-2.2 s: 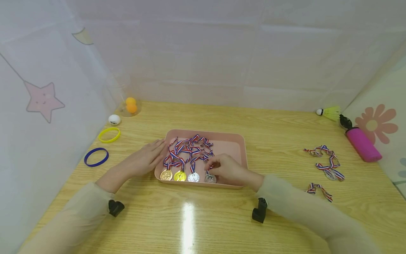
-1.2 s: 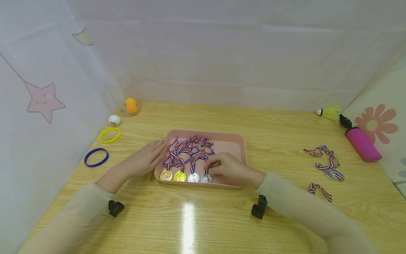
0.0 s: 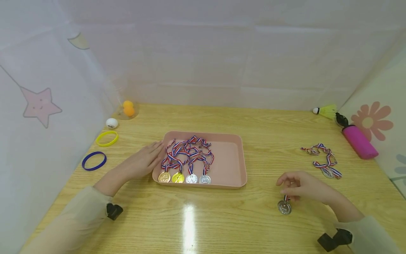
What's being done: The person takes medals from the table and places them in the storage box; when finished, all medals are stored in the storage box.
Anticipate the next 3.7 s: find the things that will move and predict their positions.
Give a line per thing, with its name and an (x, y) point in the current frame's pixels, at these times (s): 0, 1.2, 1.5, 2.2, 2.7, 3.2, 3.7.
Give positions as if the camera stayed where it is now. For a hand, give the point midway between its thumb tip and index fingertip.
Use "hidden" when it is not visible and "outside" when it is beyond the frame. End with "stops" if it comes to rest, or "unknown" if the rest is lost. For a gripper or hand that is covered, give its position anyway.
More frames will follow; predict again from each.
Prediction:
silver medal with striped ribbon: (284, 207) (287, 208) (288, 192) (300, 160) (298, 137) (268, 126) (233, 127)
right hand: (274, 189) (281, 202) (283, 187) (293, 153) (290, 129) (259, 117) (225, 120)

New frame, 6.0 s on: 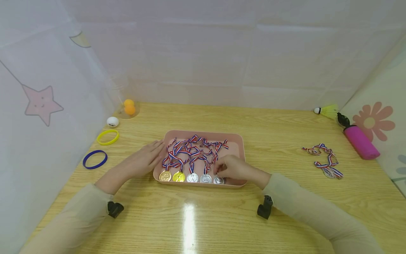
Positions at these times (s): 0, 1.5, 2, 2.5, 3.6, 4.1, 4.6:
silver medal with striped ribbon: (329, 172) (329, 172) (331, 171) (333, 170) (334, 169) (331, 159) (331, 153)
right hand: (211, 176) (313, 151) (322, 171) (321, 170) (329, 164) (330, 156) (331, 150)

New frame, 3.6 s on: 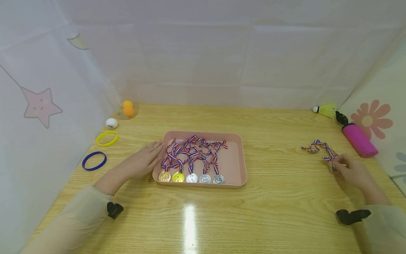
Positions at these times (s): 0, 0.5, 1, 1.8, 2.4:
silver medal with striped ribbon: (332, 167) (330, 157) (330, 151) (325, 119) (294, 101)
right hand: (328, 163) (328, 154) (329, 149) (326, 112) (293, 90)

